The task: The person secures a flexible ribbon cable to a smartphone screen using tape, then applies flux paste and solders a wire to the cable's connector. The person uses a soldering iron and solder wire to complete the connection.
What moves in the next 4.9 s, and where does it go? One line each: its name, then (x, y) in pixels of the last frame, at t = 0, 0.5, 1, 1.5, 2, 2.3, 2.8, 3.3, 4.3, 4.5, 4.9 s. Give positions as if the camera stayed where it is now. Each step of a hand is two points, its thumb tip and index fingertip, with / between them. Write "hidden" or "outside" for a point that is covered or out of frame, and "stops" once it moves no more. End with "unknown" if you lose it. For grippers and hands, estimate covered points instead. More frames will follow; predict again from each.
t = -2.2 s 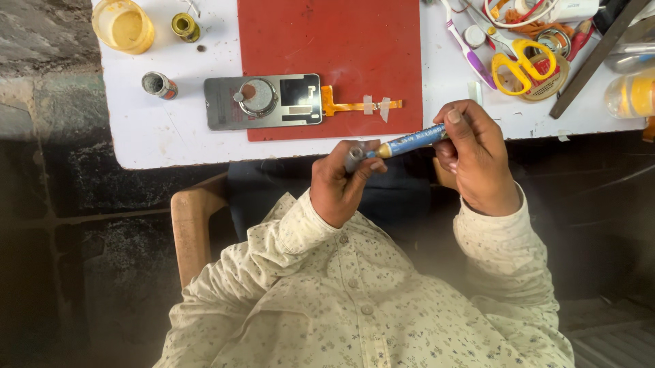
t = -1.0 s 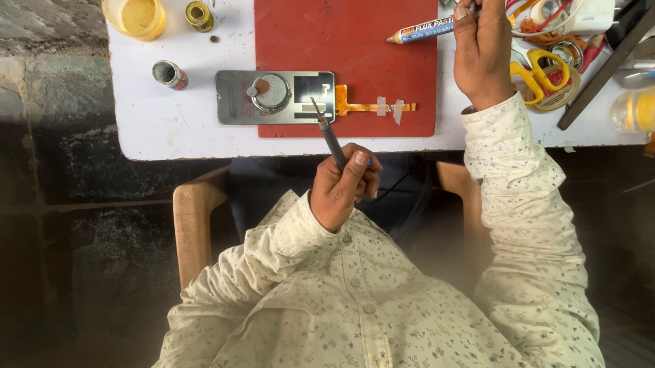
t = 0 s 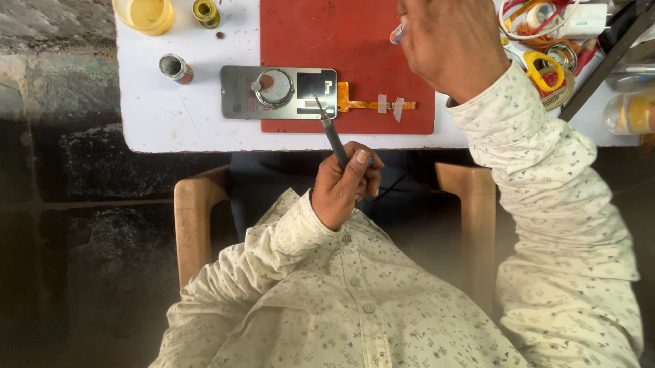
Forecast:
black soldering iron: (336, 144) (340, 139) (331, 139) (331, 139) (333, 139) (330, 139) (344, 131) (348, 137) (360, 138) (359, 134) (420, 92)
flux paste syringe: (399, 33) (480, 96) (435, 34) (436, 33) (422, 31) (460, 41) (436, 145) (433, 152) (621, 67) (607, 48) (598, 57)
small blue syringe cap: (370, 160) (373, 155) (366, 155) (366, 155) (368, 156) (364, 156) (376, 143) hidden hidden hidden hidden
left hand: (363, 152)/(378, 169) (361, 140)/(381, 164) (353, 141)/(373, 165) (354, 141)/(375, 164) (357, 143)/(376, 166) (352, 140)/(372, 167) (361, 127)/(384, 157) (376, 138)/(389, 127) (375, 142)/(397, 150) (375, 137)/(400, 139) (438, 106)/(467, 114)
right hand: (419, 24)/(423, 21) (527, 87)/(524, 94) (471, 20)/(471, 26) (471, 16)/(472, 22) (449, 20)/(450, 15) (494, 21)/(499, 21) (479, 139)/(480, 141) (472, 153)/(475, 152) (612, 93)/(639, 83) (586, 77)/(608, 66) (417, 217)/(418, 198)

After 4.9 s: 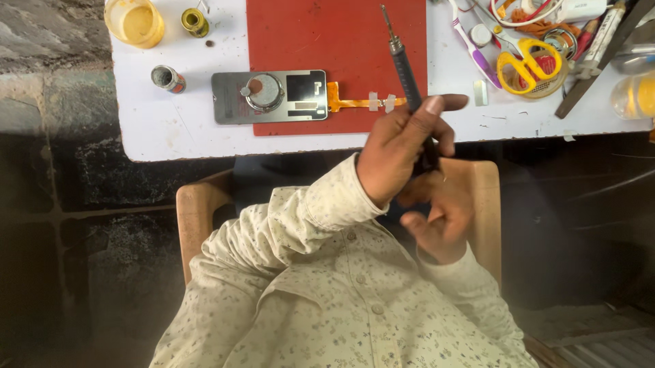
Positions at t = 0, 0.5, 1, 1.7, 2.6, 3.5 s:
black soldering iron: (409, 88) (425, 133) (517, 120) (488, 121) (451, 88) (448, 63)
short thin wire: (308, 46) (308, 46) (308, 46) (355, 45) hidden hidden
left hand: (427, 101)/(460, 108) (447, 143)/(446, 165) (282, 65)/(269, 42) (338, 45)/(332, 38) (345, 41)/(350, 37) (183, 68)/(188, 72)
right hand: (412, 215)/(415, 196) (467, 172)/(466, 133) (554, 168)/(528, 132) (511, 138)/(509, 121) (433, 73)/(443, 68) (461, 60)/(452, 60)

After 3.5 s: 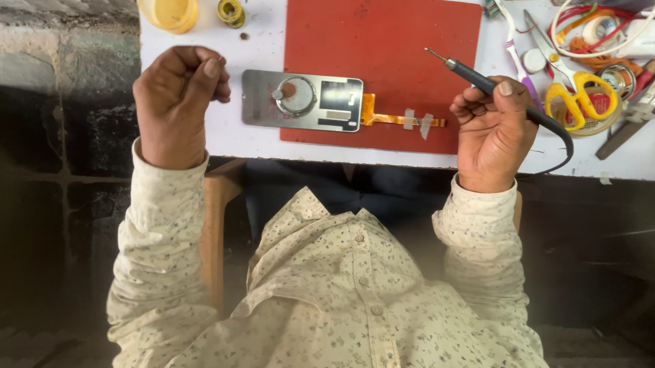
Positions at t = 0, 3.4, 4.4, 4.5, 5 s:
black soldering iron: (491, 88) hidden (380, 84) (382, 81) (396, 68)
yellow solder wire spool: (231, 13) (151, 85) (224, 93) (226, 89) (226, 104)
left hand: (215, 62)/(219, 66) (144, 70)/(136, 66) (221, 75)/(216, 69) (224, 76)/(217, 67) (229, 83)/(217, 71)
right hand: (507, 87)/(496, 84) (590, 200)/(575, 157) (400, 69)/(370, 71) (405, 70)/(375, 69) (421, 68)/(393, 71)

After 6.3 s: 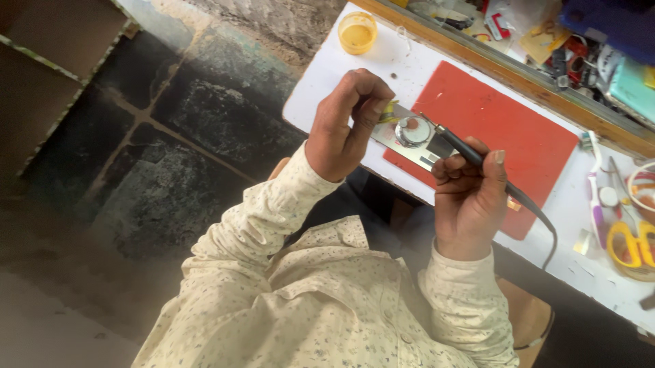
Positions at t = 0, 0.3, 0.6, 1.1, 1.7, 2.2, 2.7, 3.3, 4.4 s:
black soldering iron: (477, 159) (477, 160) (476, 161) (473, 163) (472, 163) (512, 188) (578, 252) (564, 248) (547, 210)
yellow solder wire spool: (386, 111) (386, 111) (384, 111) (386, 112) (391, 114) (391, 80) (382, 70) (372, 59) (372, 59)
left hand: (381, 98)/(382, 93) (382, 99)/(382, 95) (381, 99)/(381, 93) (383, 102)/(384, 97) (388, 101)/(389, 96) (393, 65)/(393, 62) (389, 70)/(389, 70) (460, 146)/(466, 144) (495, 171)/(502, 166)
right hand: (502, 155)/(473, 146) (502, 158)/(474, 149) (501, 158)/(472, 150) (500, 160)/(472, 151) (500, 159)/(471, 152) (540, 192)/(514, 178) (610, 270)/(584, 250) (584, 258)/(569, 237) (513, 187)/(540, 191)

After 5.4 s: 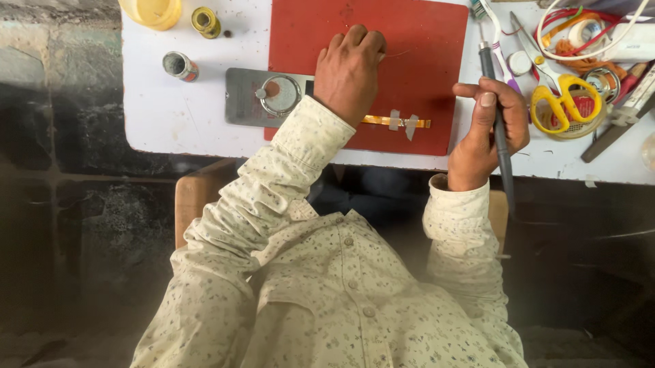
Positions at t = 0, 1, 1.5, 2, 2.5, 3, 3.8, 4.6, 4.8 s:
black soldering iron: (495, 112) (476, 117) (474, 113) (473, 113) (467, 112) (464, 118) (462, 114) (457, 120) (454, 120)
left hand: (378, 52)/(376, 51) (372, 59)/(374, 55) (372, 61)/(376, 58) stops
right hand: (486, 93)/(487, 82) (451, 91)/(460, 83) (452, 88)/(459, 79) (449, 90)/(457, 79) (444, 89)/(452, 78) (440, 94)/(449, 82) (443, 93)/(451, 81) (435, 98)/(442, 86) (433, 101)/(440, 88)

